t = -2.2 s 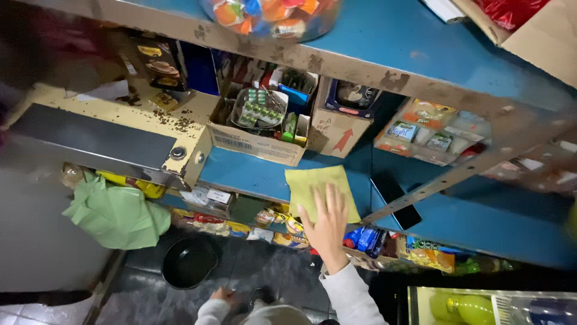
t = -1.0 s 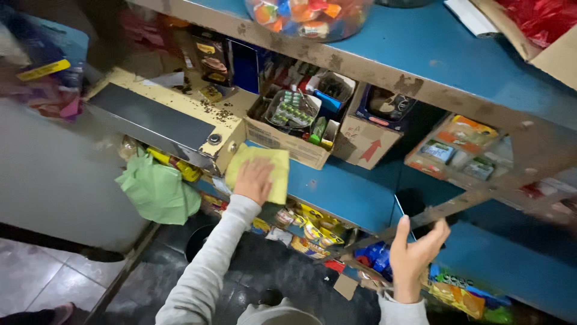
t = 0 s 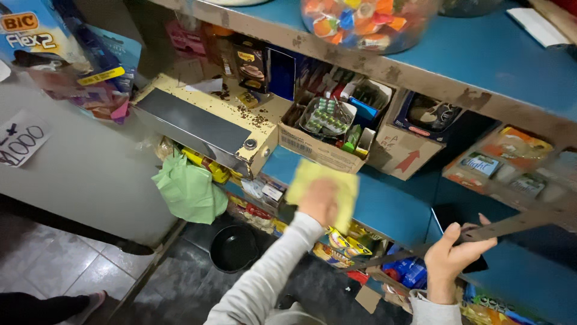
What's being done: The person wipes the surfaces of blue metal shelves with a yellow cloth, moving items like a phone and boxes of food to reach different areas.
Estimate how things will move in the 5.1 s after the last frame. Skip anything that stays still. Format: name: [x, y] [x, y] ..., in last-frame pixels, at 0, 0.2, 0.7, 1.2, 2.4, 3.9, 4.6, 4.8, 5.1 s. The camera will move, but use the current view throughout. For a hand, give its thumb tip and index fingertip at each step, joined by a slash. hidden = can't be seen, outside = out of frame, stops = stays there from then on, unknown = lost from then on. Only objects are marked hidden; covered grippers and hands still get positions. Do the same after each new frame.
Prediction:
yellow cleaning cloth: [323, 192] [343, 207] [292, 178] [333, 200] stops
black smartphone: [455, 226] [455, 226] [455, 226] [452, 225] [468, 244] [522, 252] [563, 282] stops
left hand: [328, 198]/[332, 185] [352, 213]/[358, 196] [309, 183]/[308, 171] [348, 210]/[350, 196] [346, 207]/[348, 194] [345, 207]/[345, 194] stops
right hand: [459, 225]/[482, 217] [458, 223]/[482, 215] [475, 241]/[490, 233] [442, 243]/[479, 220] [415, 286]/[420, 288] [496, 279]/[547, 301] [524, 312]/outside [522, 310]/outside [521, 309]/outside

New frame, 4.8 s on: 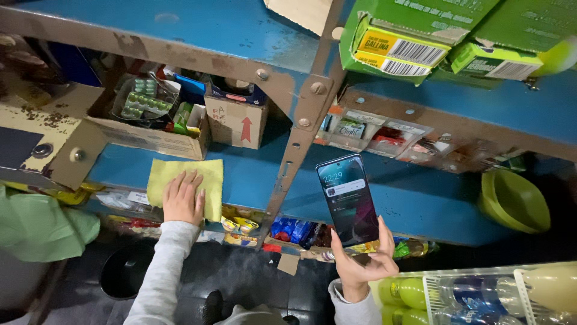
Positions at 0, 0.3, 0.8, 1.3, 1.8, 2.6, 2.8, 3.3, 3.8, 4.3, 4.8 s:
yellow cleaning cloth: [186, 187] [186, 187] [186, 186] [186, 186] [188, 186] [193, 187] [195, 189] [130, 173] [239, 200] [143, 176] [242, 194]
black smartphone: [349, 200] [347, 199] [345, 199] [337, 192] [322, 189] [316, 185] stops
left hand: [202, 192]/[201, 177] [203, 192]/[201, 177] [203, 192]/[200, 177] [203, 191]/[201, 177] [205, 191]/[203, 176] [210, 192]/[209, 177] [210, 195]/[209, 179] [148, 173]/[147, 159] [251, 207]/[255, 193] [164, 180]/[161, 162] [260, 204]/[253, 182]
right hand: [333, 233]/[372, 255] [331, 232]/[370, 253] [330, 232]/[370, 252] [324, 224]/[357, 239] [312, 212]/[340, 221] [304, 203]/[328, 207] [305, 203]/[326, 202] [298, 202]/[307, 191] [312, 183]/[304, 172] [302, 176]/[307, 164] [293, 178]/[293, 164]

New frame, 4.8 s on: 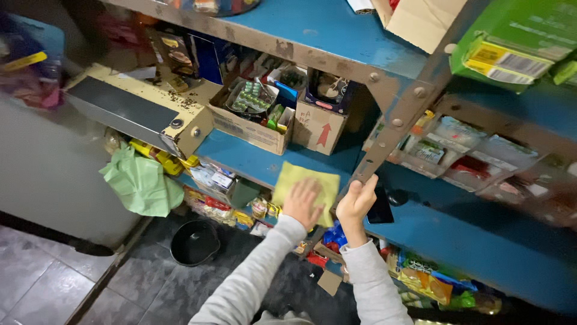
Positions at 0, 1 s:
yellow cleaning cloth: [307, 192] [295, 176]
left hand: [321, 205]/[319, 183] [319, 185]/[314, 167]

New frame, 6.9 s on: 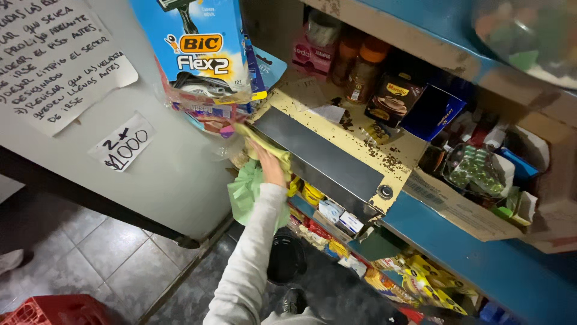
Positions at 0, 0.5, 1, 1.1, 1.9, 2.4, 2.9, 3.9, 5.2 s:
yellow cleaning cloth: [268, 152] [265, 148] [286, 163] [293, 170] [359, 213] [386, 221] [372, 198] [376, 204] [448, 262]
left hand: [270, 155]/[255, 142] [259, 147]/[249, 139] [298, 173]/[276, 159] [306, 186]/[283, 166] [357, 228]/[344, 210] [407, 237]/[397, 207] [401, 214]/[375, 184] [387, 218]/[388, 197] [374, 219]/[382, 208]

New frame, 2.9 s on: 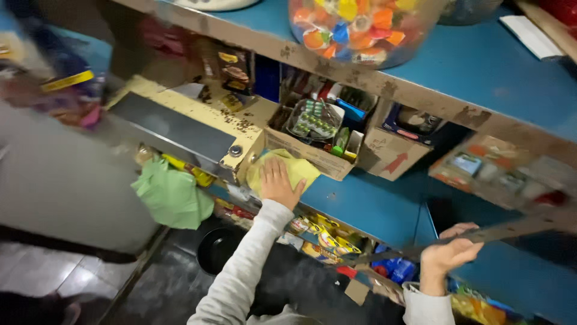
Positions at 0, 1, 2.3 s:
yellow cleaning cloth: [281, 172] [280, 176] [342, 214]
left hand: [308, 182]/[283, 159] [290, 186]/[291, 168] [281, 190]/[287, 179]
right hand: [469, 241]/[464, 229] [304, 211]/[312, 206] [327, 204]/[342, 189]

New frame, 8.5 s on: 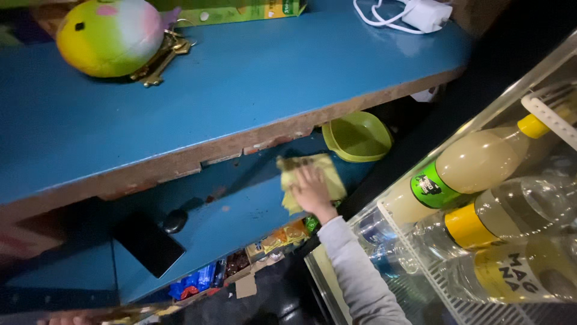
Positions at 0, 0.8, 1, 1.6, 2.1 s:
yellow cleaning cloth: [312, 181] [259, 199] [291, 177] [223, 216] [222, 261]
right hand: [286, 188]/[288, 170] [237, 211]/[233, 193] [267, 183]/[266, 166] [191, 227]/[198, 209] [201, 266]/[202, 248]

